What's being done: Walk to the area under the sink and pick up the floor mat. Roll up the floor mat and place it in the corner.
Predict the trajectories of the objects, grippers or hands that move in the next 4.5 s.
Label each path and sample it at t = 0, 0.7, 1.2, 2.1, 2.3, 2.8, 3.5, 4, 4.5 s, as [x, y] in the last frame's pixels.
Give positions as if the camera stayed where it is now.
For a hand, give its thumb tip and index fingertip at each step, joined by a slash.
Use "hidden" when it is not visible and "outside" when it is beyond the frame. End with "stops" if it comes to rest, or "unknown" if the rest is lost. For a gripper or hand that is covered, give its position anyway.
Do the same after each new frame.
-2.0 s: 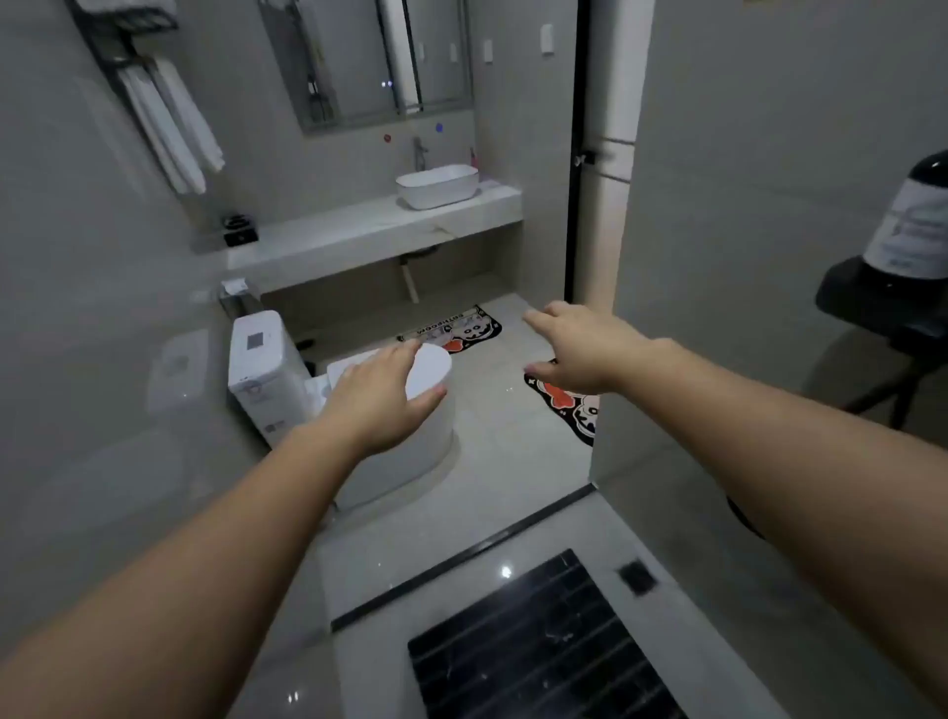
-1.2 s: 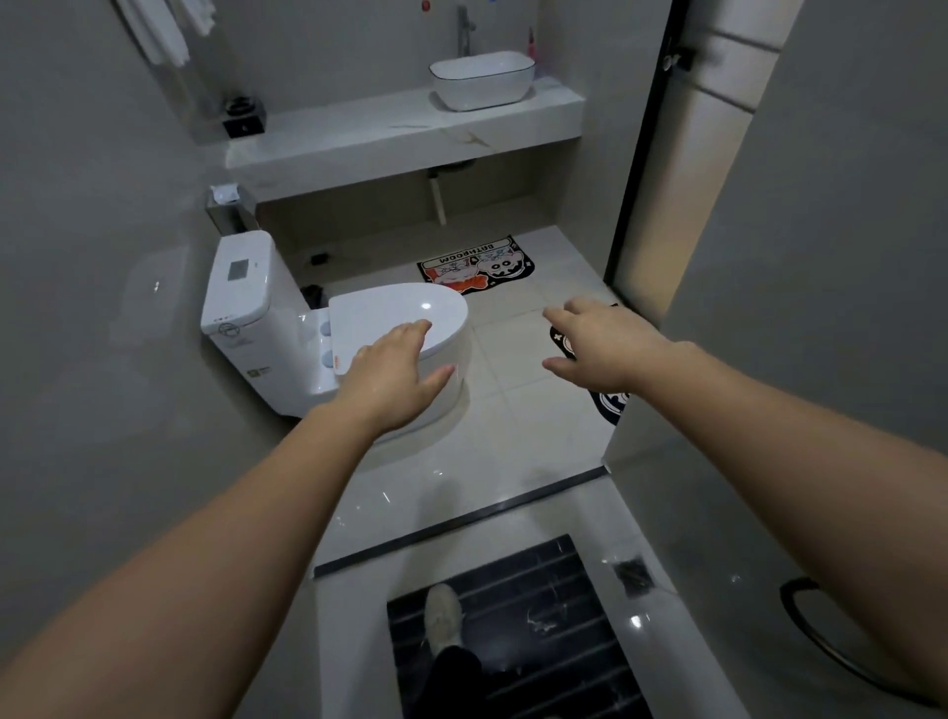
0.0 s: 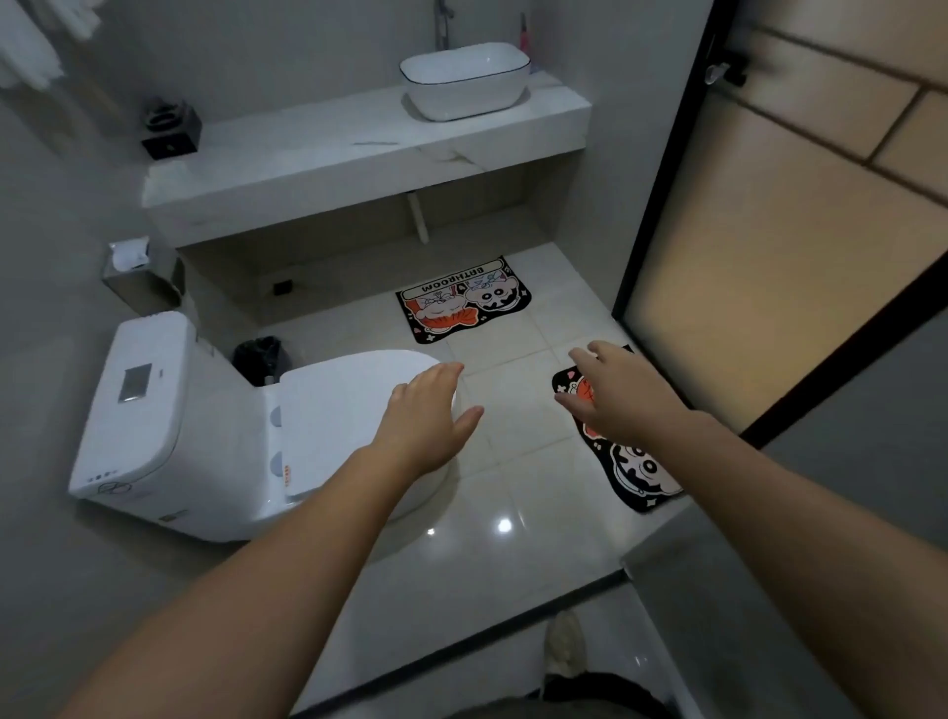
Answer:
left hand: [479, 402]/[458, 359] [491, 287]/[471, 262] [453, 223]/[441, 205] [478, 169]/[465, 161] [467, 167]/[453, 159] [427, 162]/[420, 160] [447, 225]/[440, 224] [458, 276]/[455, 267] [464, 274]/[467, 265]
right hand: [558, 392]/[577, 358] [551, 280]/[562, 257] [508, 215]/[520, 203] [526, 154]/[529, 149] [509, 152]/[510, 147] [465, 148]/[467, 143] [470, 220]/[470, 218] [493, 276]/[495, 274] [509, 284]/[516, 279]

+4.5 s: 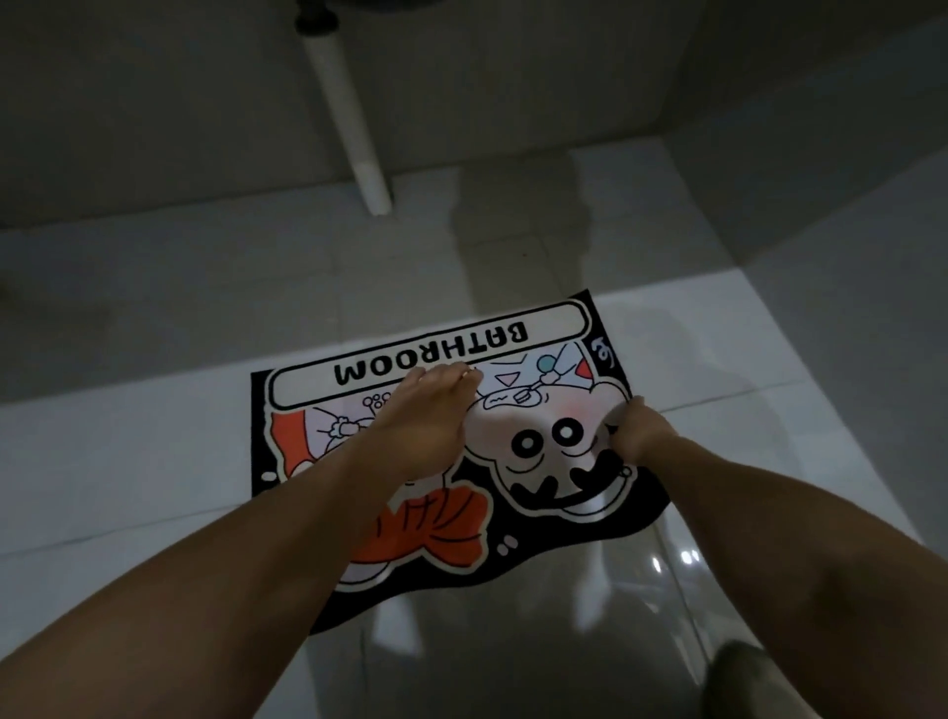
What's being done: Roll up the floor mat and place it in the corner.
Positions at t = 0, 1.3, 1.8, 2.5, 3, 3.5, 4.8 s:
cartoon bathroom floor mat: [465, 457] [505, 398] [500, 399] [497, 389] [499, 385] [499, 379] [494, 353]
left hand: [459, 417]/[478, 370] [446, 307]/[469, 276] [392, 309]/[425, 293] [438, 303]/[431, 283] [387, 272]/[425, 257] [377, 243]/[428, 248] [434, 258]/[422, 240]
right hand: [616, 437]/[637, 410] [539, 296]/[503, 224] [583, 272]/[534, 252] [565, 261]/[560, 235] [589, 269]/[542, 251] [596, 262]/[548, 250] [537, 254]/[522, 219]

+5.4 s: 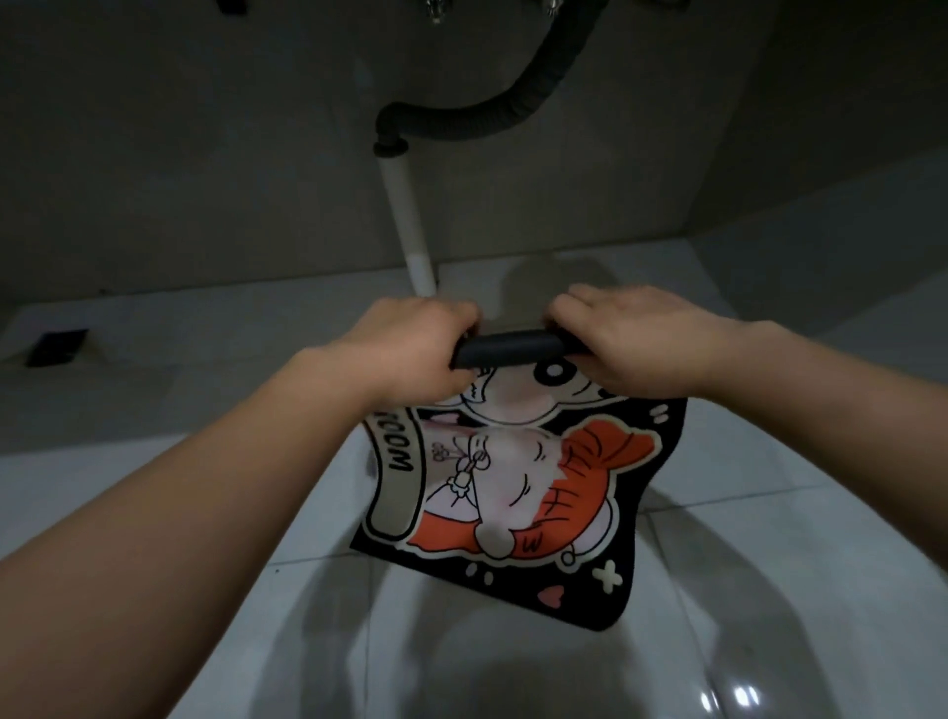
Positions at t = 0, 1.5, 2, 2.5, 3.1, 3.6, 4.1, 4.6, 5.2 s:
cartoon bathroom floor mat: [518, 422] [525, 418] [520, 415] [521, 398] [526, 393] [521, 402] stops
left hand: [478, 358]/[482, 332] [494, 418]/[495, 395] [507, 430]/[504, 380] [510, 394]/[506, 360] [478, 397]/[487, 368] [487, 399]/[500, 374] [500, 435]/[500, 397] [508, 437]/[509, 370] [509, 430]/[507, 369]
right hand: [561, 348]/[545, 315] [544, 410]/[522, 366] [543, 404]/[528, 379] [559, 418]/[546, 390] [561, 432]/[554, 397] [555, 428]/[542, 375] [572, 402]/[553, 369] [560, 412]/[550, 379] [567, 421]/[552, 381]

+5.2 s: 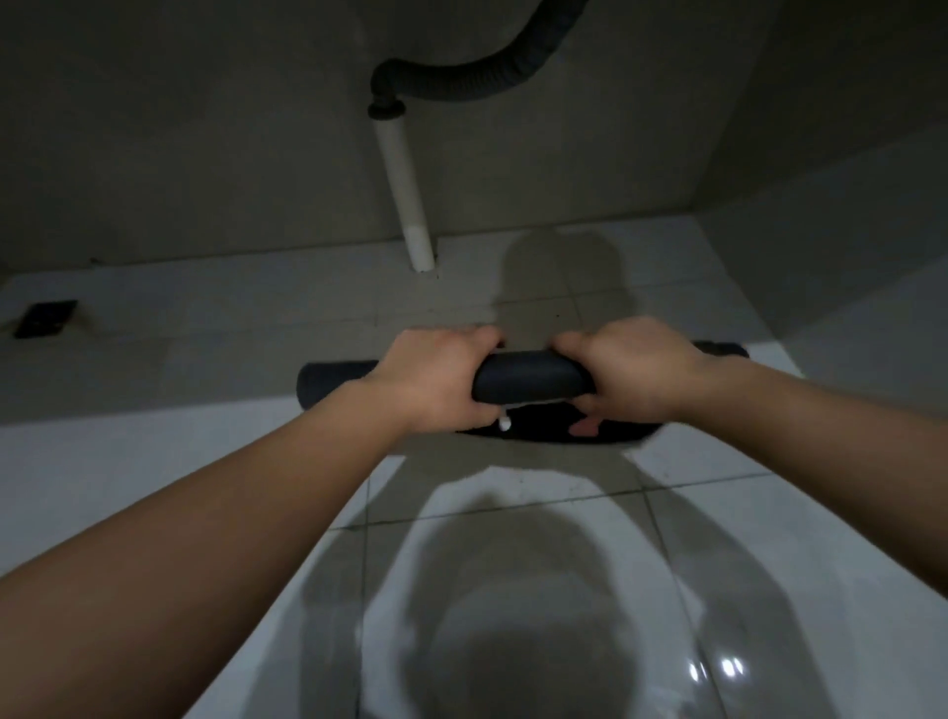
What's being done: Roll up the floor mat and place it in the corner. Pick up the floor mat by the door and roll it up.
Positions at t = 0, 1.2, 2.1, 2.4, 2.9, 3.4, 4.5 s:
cartoon bathroom floor mat: [526, 377] [537, 382] [939, 272] [858, 273] [847, 300] [847, 297] [892, 367]
left hand: [505, 405]/[505, 342] [504, 400]/[505, 349] [812, 318]/[780, 317] [768, 327]/[757, 325] [788, 350]/[779, 345] [794, 353]/[786, 361] outside
right hand: [565, 397]/[551, 356] [610, 426]/[596, 387] [819, 360]/[821, 333] [809, 378]/[800, 344] [805, 374]/[797, 362] [805, 402]/[801, 410] outside

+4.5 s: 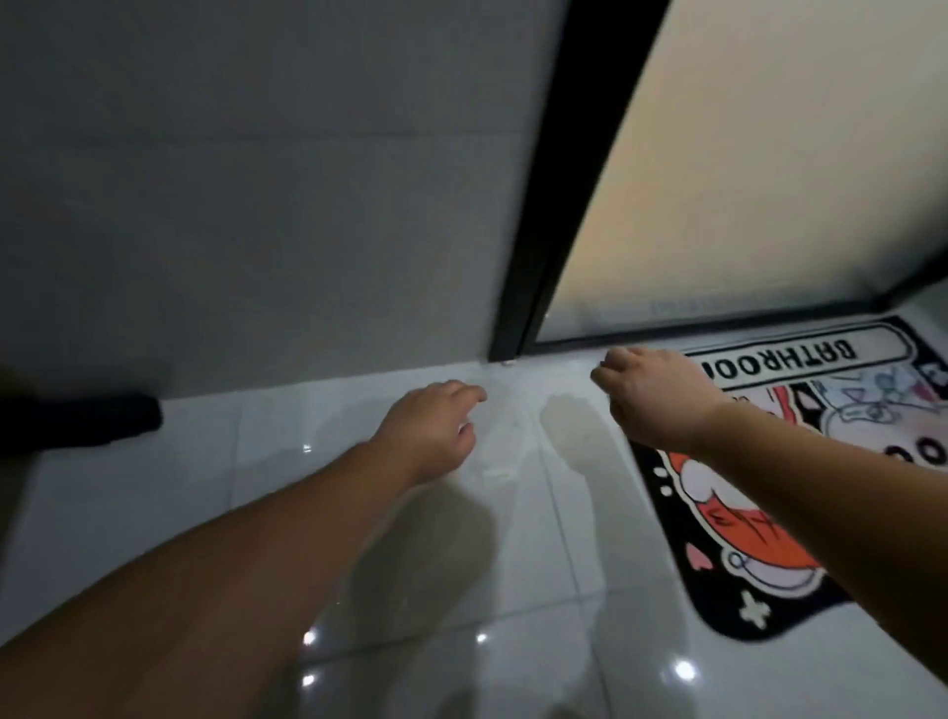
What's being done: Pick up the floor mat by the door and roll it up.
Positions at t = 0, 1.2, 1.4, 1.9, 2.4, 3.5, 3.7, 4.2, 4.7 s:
cartoon bathroom floor mat: [815, 437] [815, 437] [815, 437] [787, 466] [846, 458] outside outside outside outside
left hand: [476, 421]/[486, 388] [945, 402]/[909, 378] [936, 422]/[909, 395] [893, 434]/[902, 396] [947, 412]/outside outside outside outside outside
right hand: [624, 401]/[619, 390] outside outside outside outside outside outside outside outside

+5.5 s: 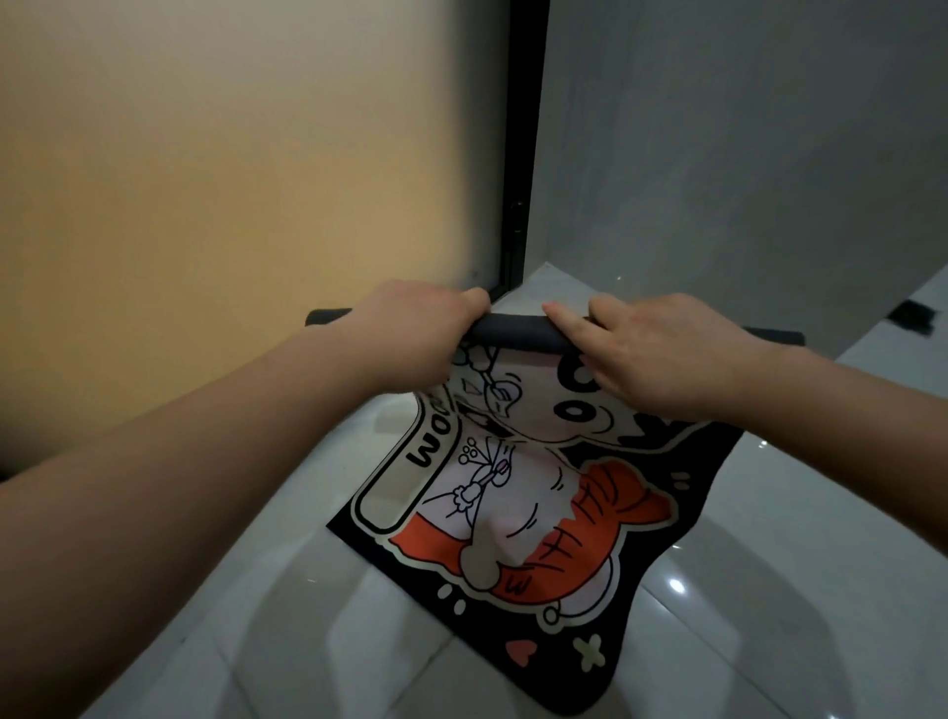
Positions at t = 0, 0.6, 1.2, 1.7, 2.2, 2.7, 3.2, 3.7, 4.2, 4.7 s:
cartoon bathroom floor mat: [541, 448] [535, 442] [536, 425] [540, 418] [535, 423] [526, 407] [542, 393] [541, 390] [533, 388] [527, 390]
left hand: [439, 333]/[467, 320] [482, 350]/[479, 329] [477, 346]/[482, 318] [496, 387]/[494, 356] [518, 375]/[510, 343] [499, 365]/[505, 347] [502, 403]/[499, 381] [508, 405]/[505, 370] [507, 386]/[506, 352] [493, 383]/[499, 355]
right hand: [588, 354]/[555, 296] [579, 359]/[566, 333] [555, 348]/[552, 314] [556, 358]/[560, 338] [552, 401]/[563, 380] [552, 424]/[548, 371] [567, 378]/[561, 357] [571, 378]/[572, 361] [573, 406]/[570, 384] [568, 419]/[561, 391]

